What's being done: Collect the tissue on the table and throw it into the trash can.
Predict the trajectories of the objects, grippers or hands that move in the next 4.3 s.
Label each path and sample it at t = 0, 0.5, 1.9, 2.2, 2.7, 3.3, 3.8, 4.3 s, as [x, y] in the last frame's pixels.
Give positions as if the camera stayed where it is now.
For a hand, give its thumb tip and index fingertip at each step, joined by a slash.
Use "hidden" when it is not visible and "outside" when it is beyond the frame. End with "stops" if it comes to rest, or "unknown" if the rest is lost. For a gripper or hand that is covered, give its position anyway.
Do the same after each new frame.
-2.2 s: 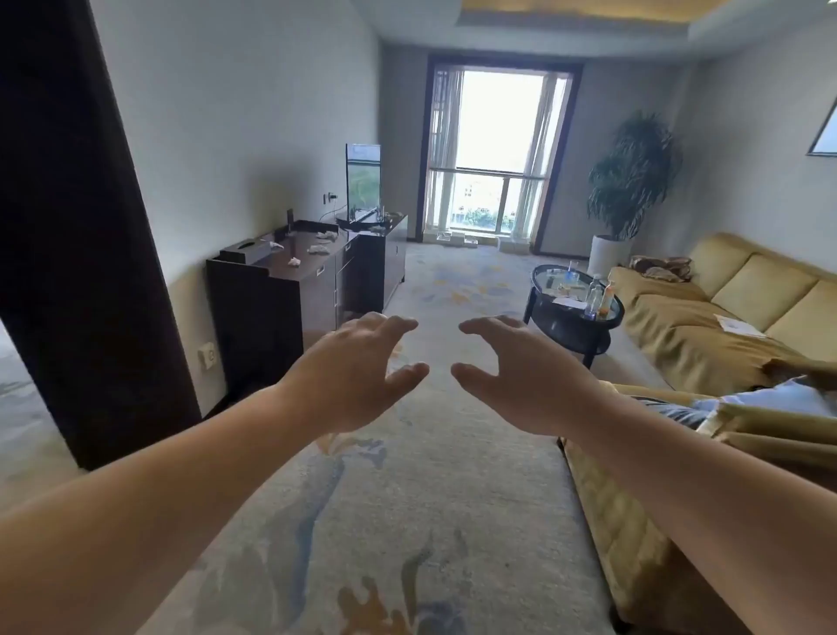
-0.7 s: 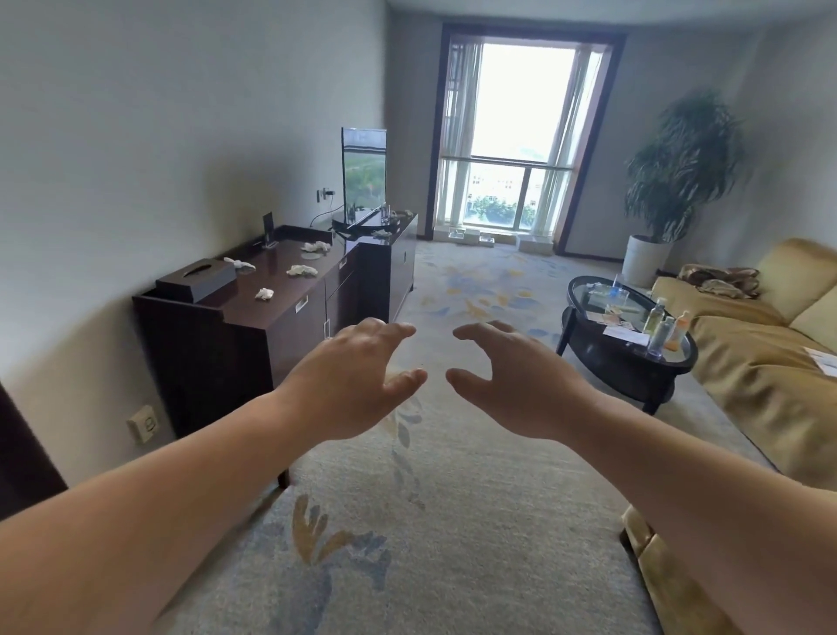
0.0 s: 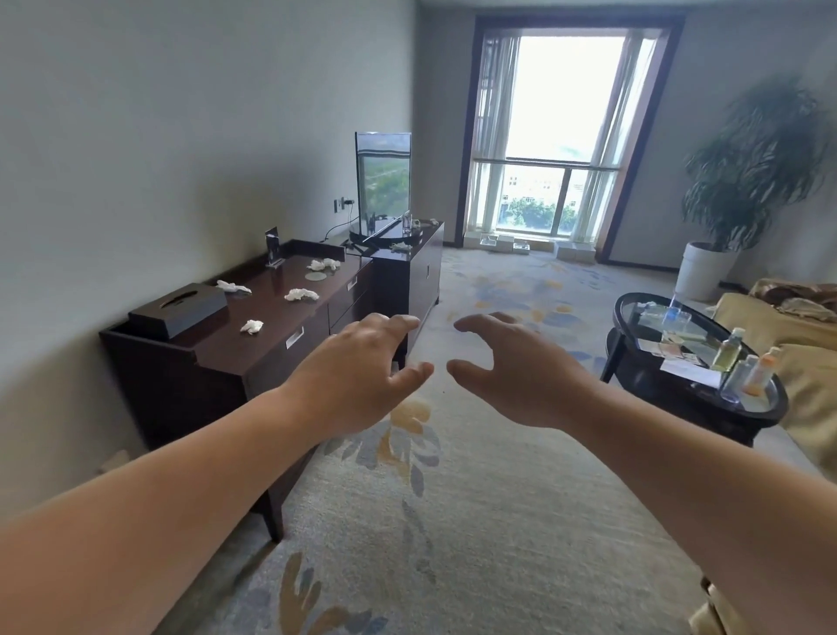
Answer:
left hand: [432, 354]/[423, 305] [396, 285]/[392, 259] [358, 217]/[351, 207] [335, 211]/[326, 203] [298, 218]/[284, 214] [265, 272]/[249, 267] [262, 312]/[247, 309] [255, 321]/[256, 318]
right hand: [446, 355]/[451, 310] [403, 285]/[411, 261] [367, 220]/[365, 210] [341, 212]/[336, 204] [307, 219]/[297, 212] [277, 258]/[263, 257] [273, 283]/[261, 283] [279, 292]/[267, 293]

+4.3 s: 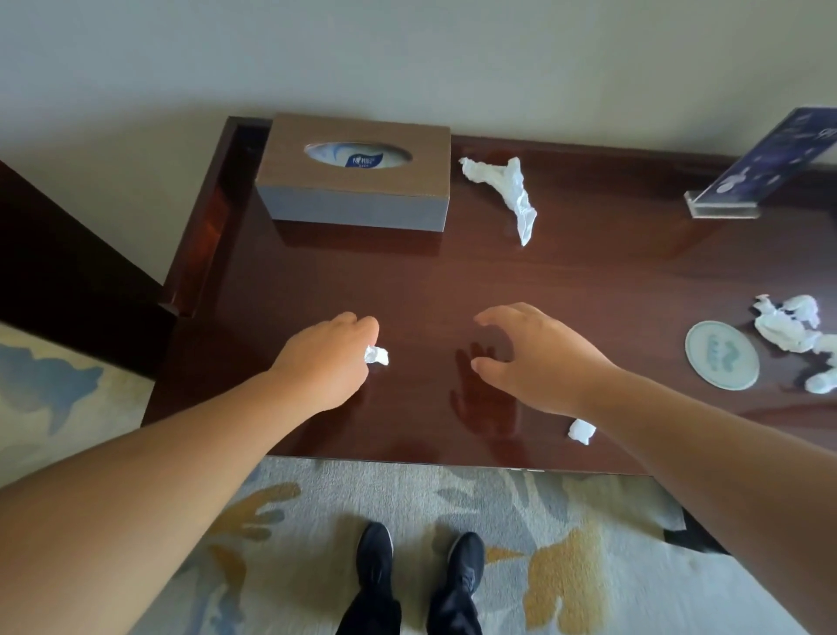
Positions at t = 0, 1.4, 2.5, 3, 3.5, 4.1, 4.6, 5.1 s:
twisted white tissue: [582, 431] [572, 354] [740, 186] [651, 160] [618, 175] [617, 190] [691, 155] outside
long crumpled white tissue: [506, 189] [506, 189] [506, 189] [506, 189] [506, 189] [506, 210] [589, 172] [726, 177]
left hand: [357, 349]/[361, 346] [521, 334]/[494, 356] [561, 177]/[580, 169] [519, 168]/[528, 165] [517, 185]/[520, 178] [516, 220]/[513, 213] [588, 155]/[586, 167] [726, 173]/[725, 171]
right hand: [471, 353]/[471, 312] [588, 352]/[571, 349] [709, 194]/[670, 194] [638, 173]/[609, 176] [611, 185]/[586, 190] [609, 199]/[588, 203] [673, 168]/[646, 172] outside/[812, 207]

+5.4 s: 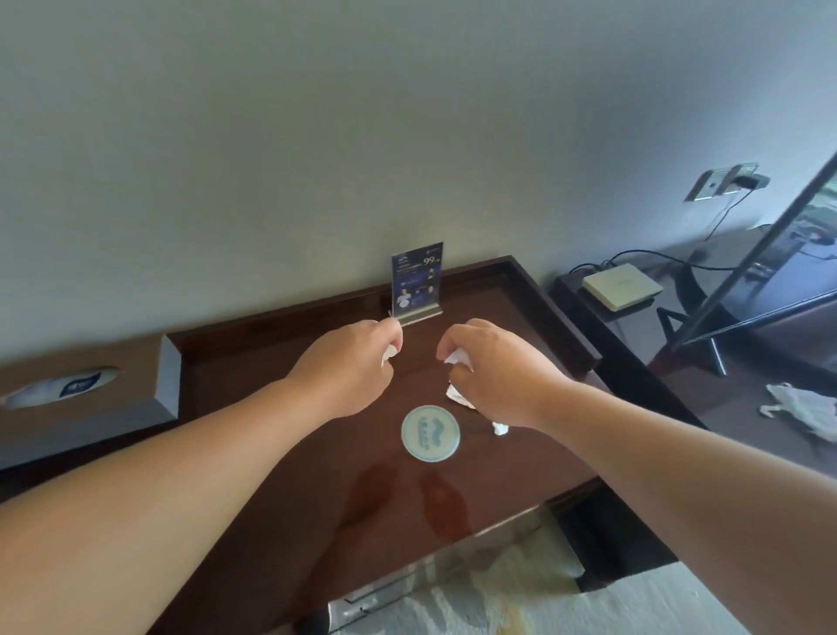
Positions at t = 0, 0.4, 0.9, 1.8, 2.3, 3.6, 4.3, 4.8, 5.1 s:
twisted white tissue: [458, 357] [560, 382] [562, 379] hidden hidden hidden hidden hidden hidden
long crumpled white tissue: [390, 352] [478, 382] [474, 369] [467, 384] [457, 383] [477, 319] hidden hidden hidden
large torn white tissue: [473, 406] [473, 406] [473, 406] [473, 406] [490, 393] [549, 331] [534, 298] [523, 287] [530, 279]
left hand: [380, 354]/[393, 349] [468, 383]/[480, 375] [465, 367]/[477, 365] [460, 387]/[468, 378] [450, 385]/[460, 377] [474, 323]/[480, 314] [517, 328]/[528, 300] [492, 308]/[493, 301] [523, 299]/[516, 290]
right hand: [453, 358]/[435, 352] [559, 381]/[532, 375] [559, 377]/[536, 371] [532, 379]/[503, 364] [523, 407]/[487, 384] [553, 320]/[548, 321] [536, 292]/[524, 291] [540, 284]/[527, 278] [509, 294]/[498, 276]

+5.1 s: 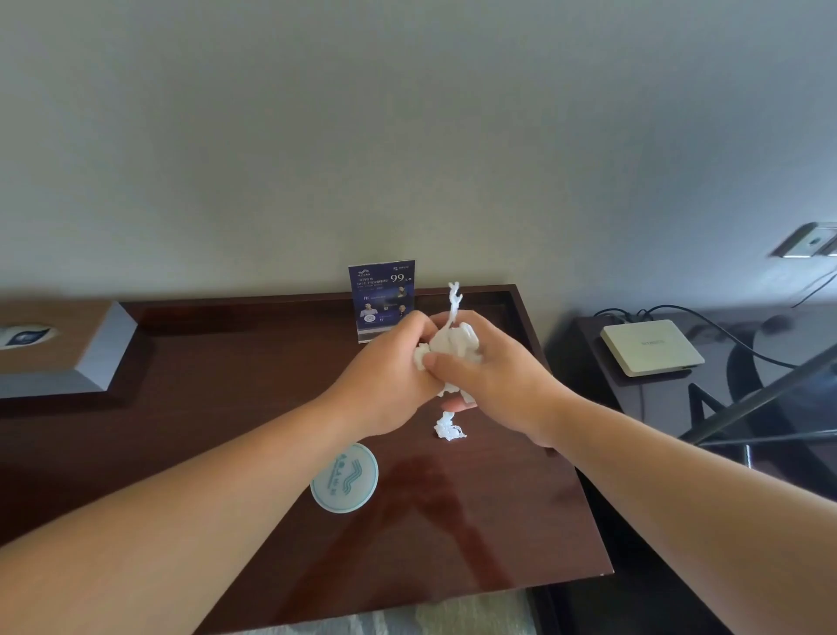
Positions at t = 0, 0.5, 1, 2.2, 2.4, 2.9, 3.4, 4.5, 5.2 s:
large torn white tissue: [451, 346] [471, 355] [495, 408] [524, 439] [539, 430] [636, 478] outside outside outside
small white tissue scrap: [449, 427] [449, 427] [449, 427] [474, 423] [491, 410] [597, 468] hidden hidden hidden
left hand: [450, 364]/[443, 352] [423, 369]/[446, 335] [420, 381]/[442, 361] [445, 429]/[453, 428] [455, 409]/[454, 419] [532, 396]/[520, 409] [623, 555]/[645, 568] outside outside
right hand: [424, 357]/[424, 328] [489, 354]/[459, 357] [500, 368]/[497, 395] [523, 424]/[507, 416] [533, 414]/[521, 406] [612, 445]/[611, 450] outside outside outside

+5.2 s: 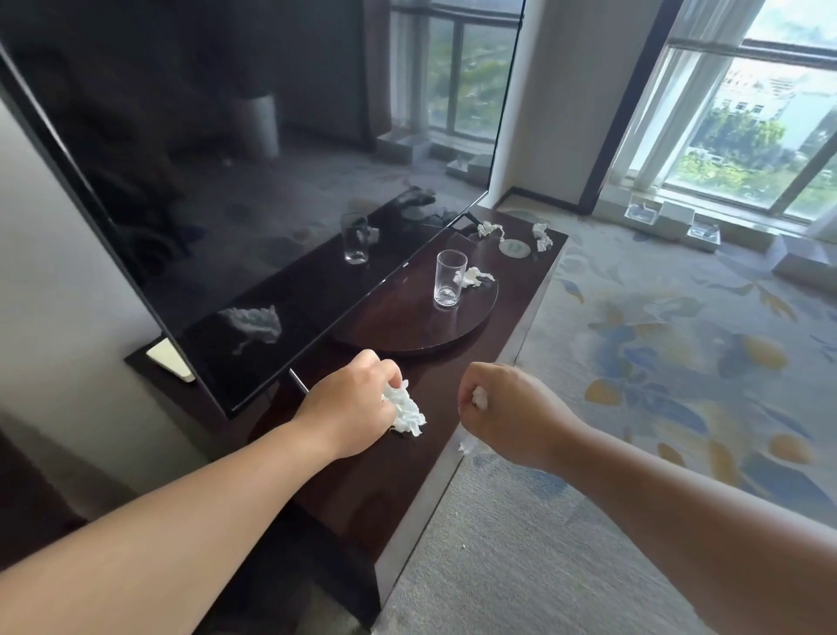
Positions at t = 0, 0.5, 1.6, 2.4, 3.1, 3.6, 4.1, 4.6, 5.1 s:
large torn white tissue: [479, 399] [467, 381] [481, 369] [610, 286] [591, 256] [594, 225] [627, 217] [591, 200] [550, 179]
wide crumpled white tissue: [404, 408] [404, 408] [428, 397] [521, 310] [520, 267] [519, 243] [541, 231] [517, 219] [494, 201]
left hand: [382, 394]/[397, 384] [390, 402]/[400, 383] [436, 392]/[415, 395] [526, 301]/[517, 306] [524, 255]/[515, 267] [523, 233]/[525, 239] [547, 222]/[550, 226] [514, 210]/[520, 210] [492, 194]/[498, 192]
right hand: [464, 399]/[461, 403] [457, 381]/[453, 386] [472, 368]/[467, 372] [600, 284]/[593, 288] [580, 250]/[577, 254] [583, 224]/[581, 226] [620, 209]/[615, 213] [584, 194]/[582, 197] [541, 174]/[542, 176]

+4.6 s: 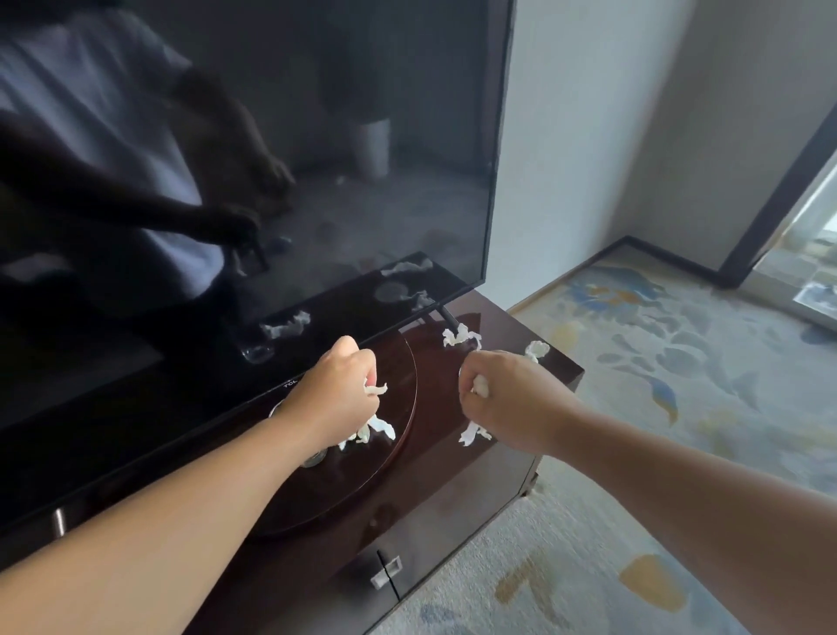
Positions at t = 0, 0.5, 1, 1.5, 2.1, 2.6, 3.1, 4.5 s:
large torn white tissue: [477, 406] [451, 334] [466, 323] [451, 341] [439, 359] [446, 344] [514, 302] [555, 327]
wide crumpled white tissue: [375, 390] [383, 337] [389, 350] [389, 383] hidden hidden hidden hidden
crumpled white tissue strip: [373, 428] [373, 428] [373, 428] [373, 428] [383, 425] [402, 389] [446, 327] [491, 353]
left hand: [354, 384]/[362, 388] [369, 335]/[373, 335] [381, 352]/[385, 347] [383, 384]/[379, 371] [371, 438]/[370, 423] [386, 384]/[388, 385] [452, 319]/[440, 330] [491, 349]/[494, 351]
right hand: [467, 391]/[460, 396] [440, 322]/[437, 328] [454, 315]/[455, 320] [439, 336]/[440, 340] [428, 357]/[429, 361] [436, 339]/[436, 344] [504, 297]/[502, 302] [529, 364]/[514, 355]

